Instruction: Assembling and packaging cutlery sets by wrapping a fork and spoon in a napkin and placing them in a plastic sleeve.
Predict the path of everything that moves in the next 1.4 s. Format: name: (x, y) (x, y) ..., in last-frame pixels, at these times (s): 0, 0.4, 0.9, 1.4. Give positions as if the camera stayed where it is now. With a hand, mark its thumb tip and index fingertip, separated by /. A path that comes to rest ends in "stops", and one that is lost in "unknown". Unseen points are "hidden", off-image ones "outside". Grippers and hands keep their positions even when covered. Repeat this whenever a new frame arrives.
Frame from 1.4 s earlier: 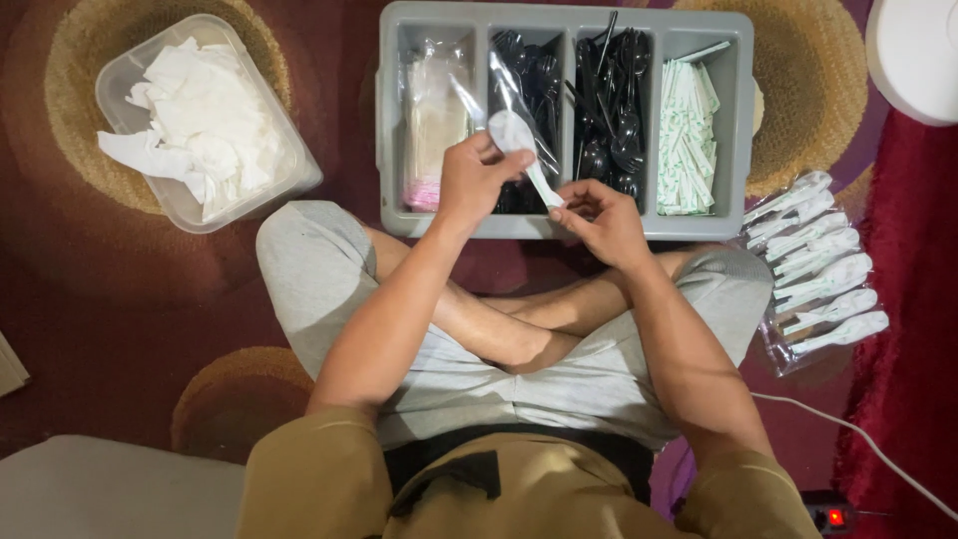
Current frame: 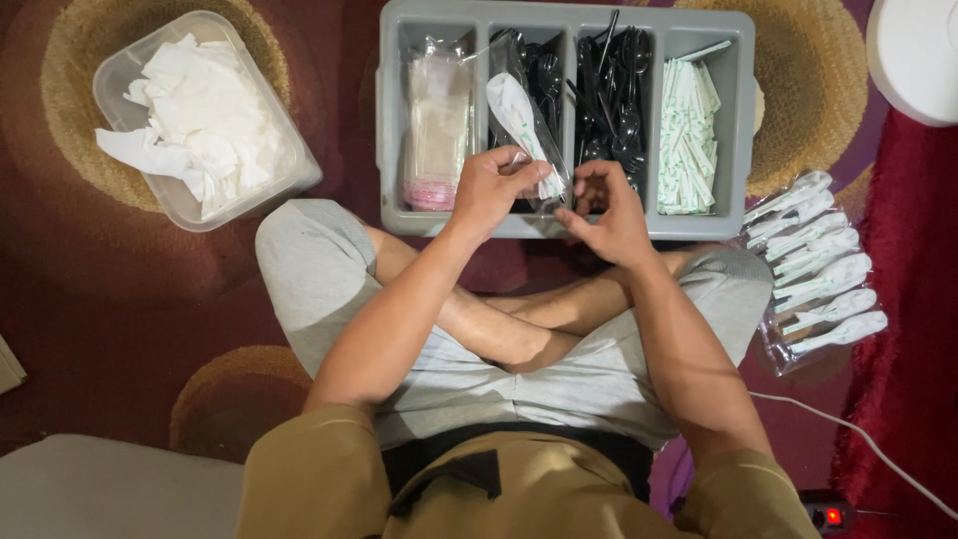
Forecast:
napkin-wrapped cutlery set in clear plastic sleeve: (525, 132) (537, 128) (556, 143) (678, 149)
left hand: (549, 164)/(539, 163) (559, 183)/(552, 174) (558, 199)/(554, 189) (579, 249)/(577, 242)
right hand: (554, 213)/(582, 171) (557, 204)/(578, 170) (589, 205)/(598, 164) (674, 161)/(693, 131)

